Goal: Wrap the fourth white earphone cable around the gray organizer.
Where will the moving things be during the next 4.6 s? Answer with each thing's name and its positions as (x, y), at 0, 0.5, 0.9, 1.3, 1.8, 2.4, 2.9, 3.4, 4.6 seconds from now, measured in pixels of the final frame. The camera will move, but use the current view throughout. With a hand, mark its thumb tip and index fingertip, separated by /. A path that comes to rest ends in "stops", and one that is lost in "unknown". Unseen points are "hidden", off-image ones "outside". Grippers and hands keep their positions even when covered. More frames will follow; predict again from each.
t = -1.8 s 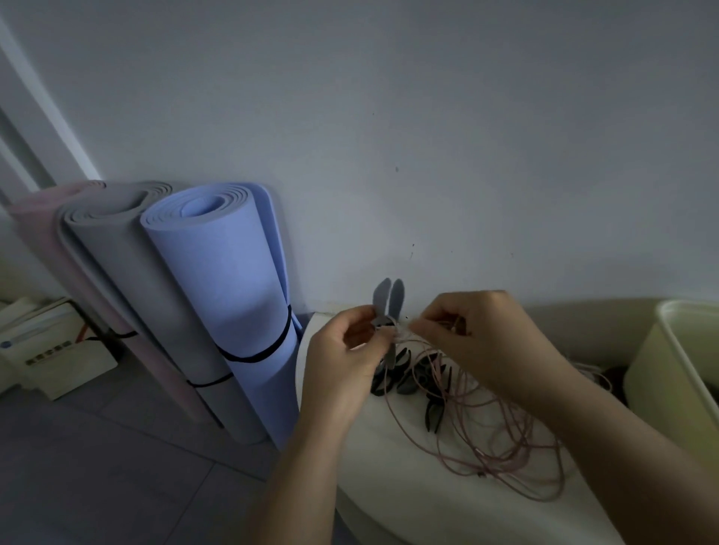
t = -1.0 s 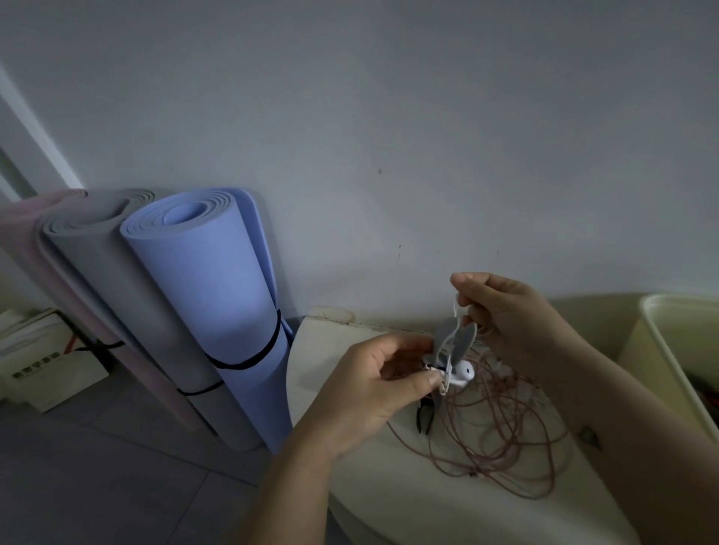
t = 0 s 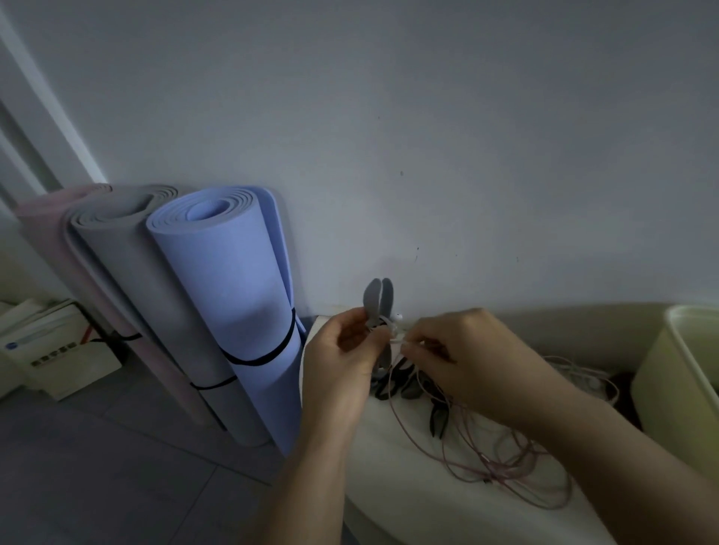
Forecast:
gray cable organizer: (380, 323) (431, 355) (462, 369) (432, 366) (425, 330) (347, 303) (374, 309) (382, 310) (417, 340)
white earphones: (394, 330) (438, 367) (466, 389) (439, 378) (434, 328) (353, 296) (378, 300) (387, 305) (424, 348)
left hand: (387, 323)/(374, 304) (433, 365)/(430, 336) (445, 387)/(455, 358) (430, 375)/(436, 347) (429, 339)/(440, 314) (349, 307)/(361, 294) (370, 310)/(389, 298) (376, 314)/(395, 291) (427, 348)/(419, 323)
right hand: (397, 338)/(406, 358) (451, 308)/(459, 310) (466, 287)/(466, 300) (469, 283)/(469, 290) (416, 333)/(416, 351) (397, 328)/(383, 346) (397, 307)/(382, 316) (398, 339)/(397, 370) (431, 315)/(435, 314)

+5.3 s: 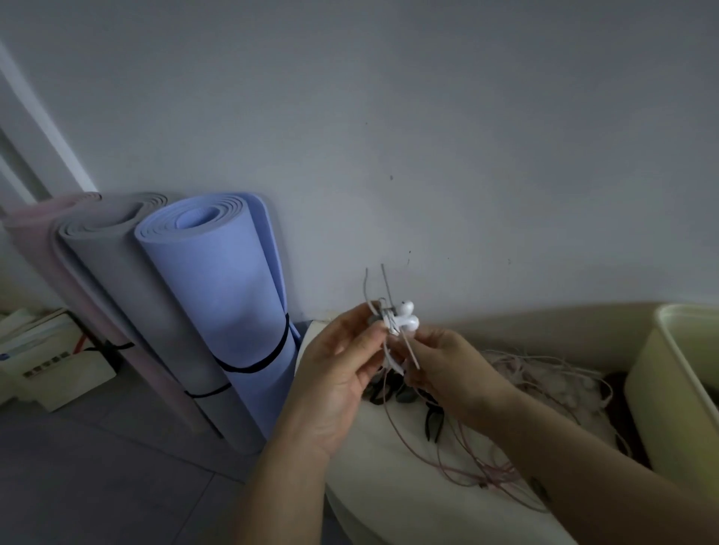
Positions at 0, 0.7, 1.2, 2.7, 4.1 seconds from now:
gray cable organizer: (389, 320) (408, 346) (440, 359) (345, 328) (442, 358)
white earphones: (400, 319) (416, 359) (448, 369) (351, 321) (452, 367)
left hand: (385, 328)/(390, 306) (414, 354)/(405, 329) (435, 370)/(441, 339) (347, 321)/(357, 309) (429, 369)/(442, 335)
right hand: (385, 332)/(388, 362) (426, 293)/(434, 311) (434, 300)/(435, 325) (387, 349)/(380, 354) (439, 314)/(453, 330)

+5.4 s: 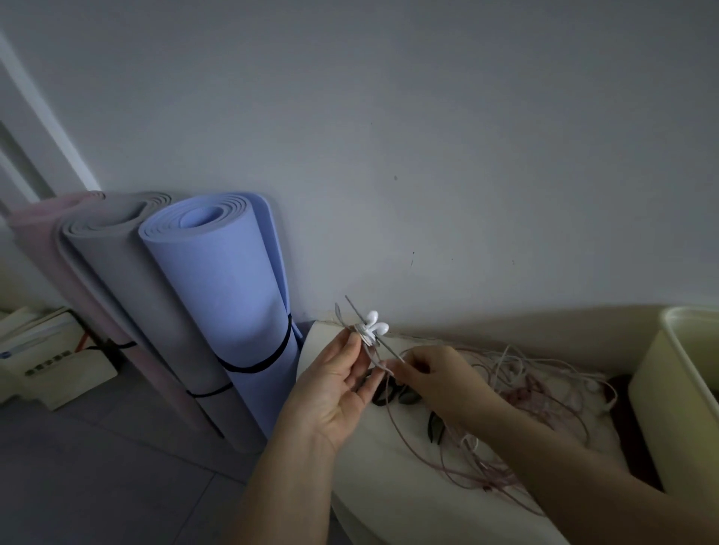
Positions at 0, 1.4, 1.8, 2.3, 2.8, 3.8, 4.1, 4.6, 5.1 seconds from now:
gray cable organizer: (366, 335) (437, 355) (373, 326) (392, 335) (408, 359) (270, 298) (288, 295) (338, 304) (349, 319)
white earphones: (371, 329) (450, 359) (381, 321) (404, 342) (409, 372) (271, 291) (291, 290) (343, 298) (356, 313)
left hand: (365, 336)/(372, 325) (432, 360)/(438, 329) (376, 328)/(385, 309) (396, 338)/(390, 320) (396, 361)/(403, 335) (268, 298)/(267, 279) (287, 303)/(285, 282) (338, 309)/(347, 283) (351, 317)/(352, 308)
right hand: (384, 359)/(407, 386) (416, 325)/(415, 344) (394, 341)/(403, 377) (429, 334)/(418, 342) (445, 323)/(438, 315) (483, 323)/(476, 332) (486, 332)/(476, 314) (378, 337)/(359, 338) (378, 340)/(376, 346)

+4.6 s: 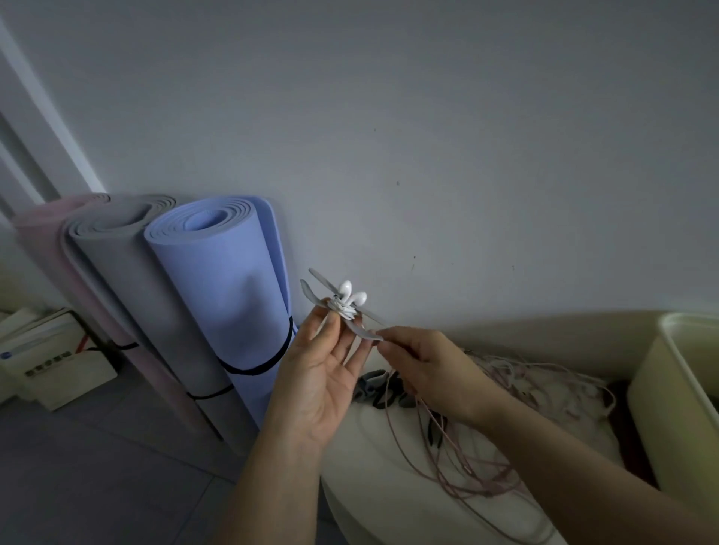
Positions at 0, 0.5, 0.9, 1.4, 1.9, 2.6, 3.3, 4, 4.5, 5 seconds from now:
gray cable organizer: (340, 307) (351, 322) (407, 353) (435, 381) (352, 322) (414, 364) (371, 318) (401, 346) (433, 360) (361, 323)
white earphones: (346, 301) (359, 316) (413, 367) (441, 394) (355, 315) (423, 374) (375, 313) (409, 351) (442, 371) (364, 318)
left hand: (341, 311)/(350, 286) (354, 320)/(355, 311) (407, 353)/(405, 332) (419, 388)/(431, 362) (351, 322)/(358, 303) (413, 371)/(414, 345) (369, 325)/(382, 301) (398, 347)/(395, 322) (424, 370)/(431, 341) (361, 324)/(367, 305)
right hand: (380, 340)/(361, 341) (380, 343)/(378, 349) (417, 328)/(422, 330) (437, 338)/(448, 361) (391, 348)/(379, 354) (430, 339)/(443, 342) (388, 332)/(393, 362) (431, 314)/(427, 320) (437, 308)/(429, 321) (395, 351)/(389, 366)

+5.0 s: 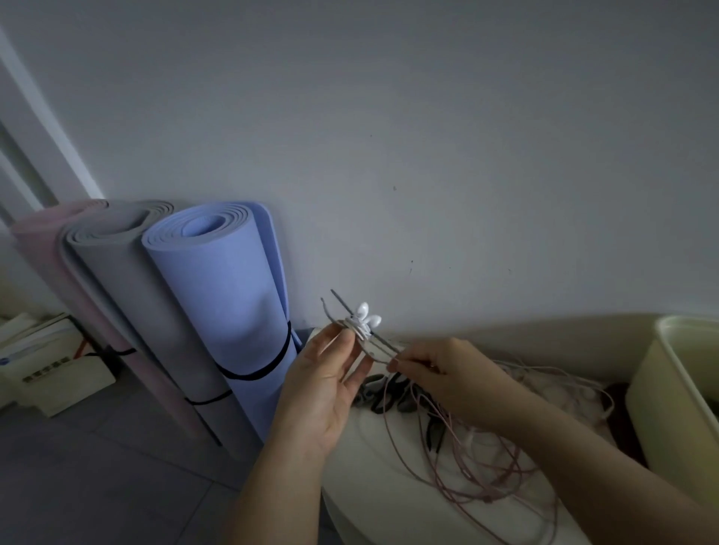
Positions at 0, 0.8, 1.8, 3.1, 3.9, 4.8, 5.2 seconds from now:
gray cable organizer: (358, 328) (413, 360) (381, 344) (424, 341) (396, 344) (393, 329) (412, 365)
white earphones: (362, 323) (417, 372) (382, 339) (421, 352) (403, 350) (398, 332) (415, 366)
left hand: (358, 329)/(364, 310) (408, 359)/(413, 336) (374, 333)/(387, 327) (401, 339)/(406, 324) (383, 337)/(405, 336) (380, 327)/(391, 322) (418, 341)/(432, 350)
right hand: (393, 356)/(386, 371) (432, 310)/(433, 325) (418, 331)/(421, 353) (429, 311)/(424, 319) (428, 303)/(422, 320) (444, 327)/(437, 340) (420, 343)/(420, 346)

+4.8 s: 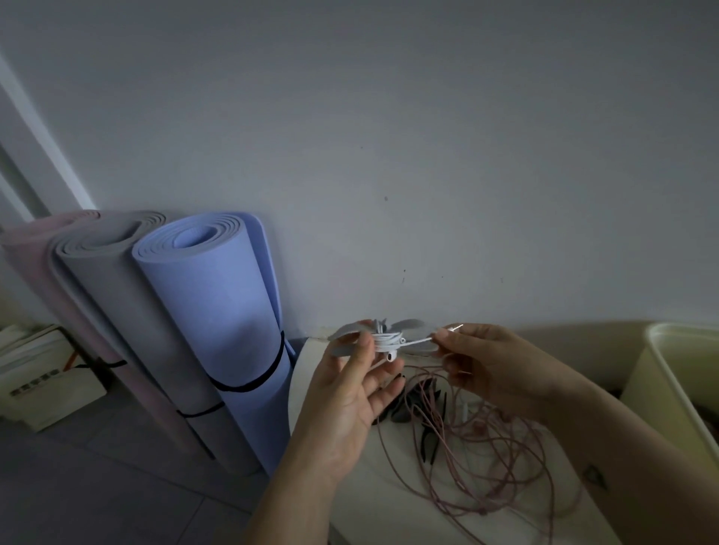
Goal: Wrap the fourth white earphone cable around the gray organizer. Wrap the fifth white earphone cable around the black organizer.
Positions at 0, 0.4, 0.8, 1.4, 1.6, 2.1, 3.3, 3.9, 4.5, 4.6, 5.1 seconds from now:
gray cable organizer: (384, 339) (405, 375) (389, 366) (387, 363) (389, 360) (369, 345) hidden hidden hidden hidden hidden
white earphones: (390, 343) (407, 376) (392, 368) (395, 365) (398, 364) (383, 348) hidden hidden hidden hidden hidden
tangle of pink and white earphone cables: (479, 455) (479, 455) (479, 455) (479, 455) (479, 455) (479, 455) (479, 455) (526, 501) (622, 476) (652, 450) outside
left hand: (372, 338)/(383, 332) (410, 351)/(425, 360) (378, 346)/(397, 352) (386, 351)/(398, 337) (387, 355)/(398, 328) (369, 344)/(386, 315) (546, 434)/(564, 421) (424, 453)/(439, 394) (494, 367)/(494, 370) (505, 366)/(500, 367) (553, 238)/(571, 211)
right hand: (436, 337)/(429, 350) (412, 353)/(412, 357) (410, 351)/(388, 344) (404, 352)/(389, 356) (401, 351)/(379, 342) (384, 350)/(379, 338) outside (500, 481)/(482, 464) (575, 315)/(576, 327) (605, 286)/(607, 298) outside

